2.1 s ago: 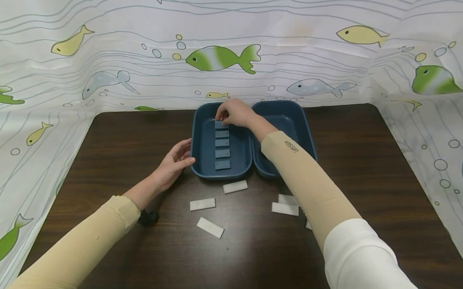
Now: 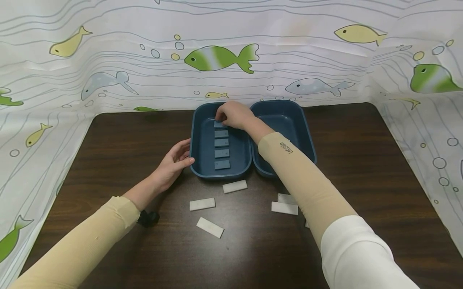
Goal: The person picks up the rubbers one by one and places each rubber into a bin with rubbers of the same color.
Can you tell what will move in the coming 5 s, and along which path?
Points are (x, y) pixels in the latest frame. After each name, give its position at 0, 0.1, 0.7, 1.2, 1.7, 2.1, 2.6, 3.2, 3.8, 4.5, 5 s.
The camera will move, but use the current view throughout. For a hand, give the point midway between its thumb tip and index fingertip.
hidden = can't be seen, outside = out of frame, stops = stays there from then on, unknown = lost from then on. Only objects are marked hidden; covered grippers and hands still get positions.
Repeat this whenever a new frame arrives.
left hand: (188, 149) (188, 149) (188, 149) (188, 149) (188, 149) (188, 149) (188, 149) (189, 149) (188, 149) (176, 169) (184, 189)
right hand: (215, 122) (215, 121) (217, 111) (234, 107) (266, 117) (293, 127) (306, 136) (302, 142) stops

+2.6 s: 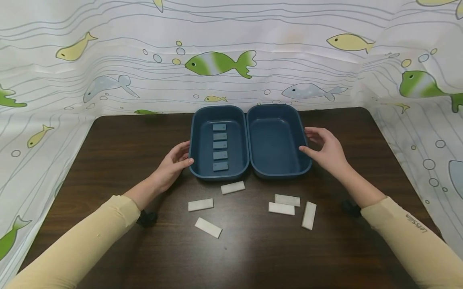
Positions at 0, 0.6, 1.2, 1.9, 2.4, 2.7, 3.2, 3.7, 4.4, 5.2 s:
left hand: (187, 151) (188, 150) (187, 151) (175, 171) (183, 190) (196, 204) (205, 218) (209, 228) stops

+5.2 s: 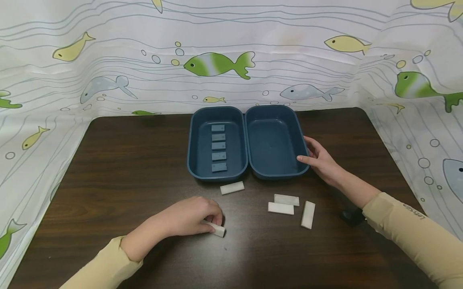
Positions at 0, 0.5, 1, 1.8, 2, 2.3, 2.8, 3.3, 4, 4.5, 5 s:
white rubber: (213, 228) (229, 203) (242, 175) (268, 155) (272, 158) (272, 158) (274, 164) (274, 167) stops
left hand: (211, 231) (229, 206) (242, 176) (270, 154) (274, 156) (275, 157) (277, 162) (276, 166) stops

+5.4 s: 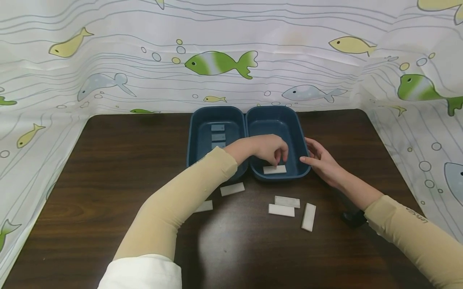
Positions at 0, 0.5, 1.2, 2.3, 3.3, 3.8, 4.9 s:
left hand: (278, 164) (274, 159) (238, 161) (186, 197) (192, 206) (195, 209) (196, 210)

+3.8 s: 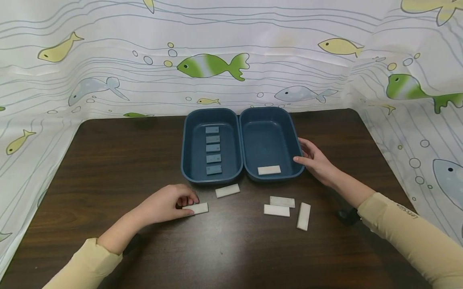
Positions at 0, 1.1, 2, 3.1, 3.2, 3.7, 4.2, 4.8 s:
white rubber: (195, 210) (195, 212) (204, 213) (227, 202) (229, 198) (239, 180) (250, 164) (262, 153)
left hand: (190, 212) (191, 213) (200, 216) (223, 205) (225, 201) (234, 182) (245, 165) (258, 152)

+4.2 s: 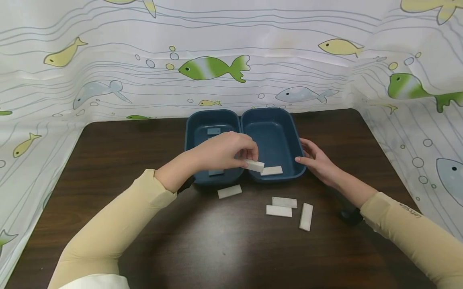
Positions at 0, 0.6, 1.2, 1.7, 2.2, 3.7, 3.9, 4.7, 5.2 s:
white rubber: (252, 165) (263, 153) (269, 153) (271, 158) (271, 160) stops
left hand: (247, 166) (260, 153) (266, 152) (270, 157) stops

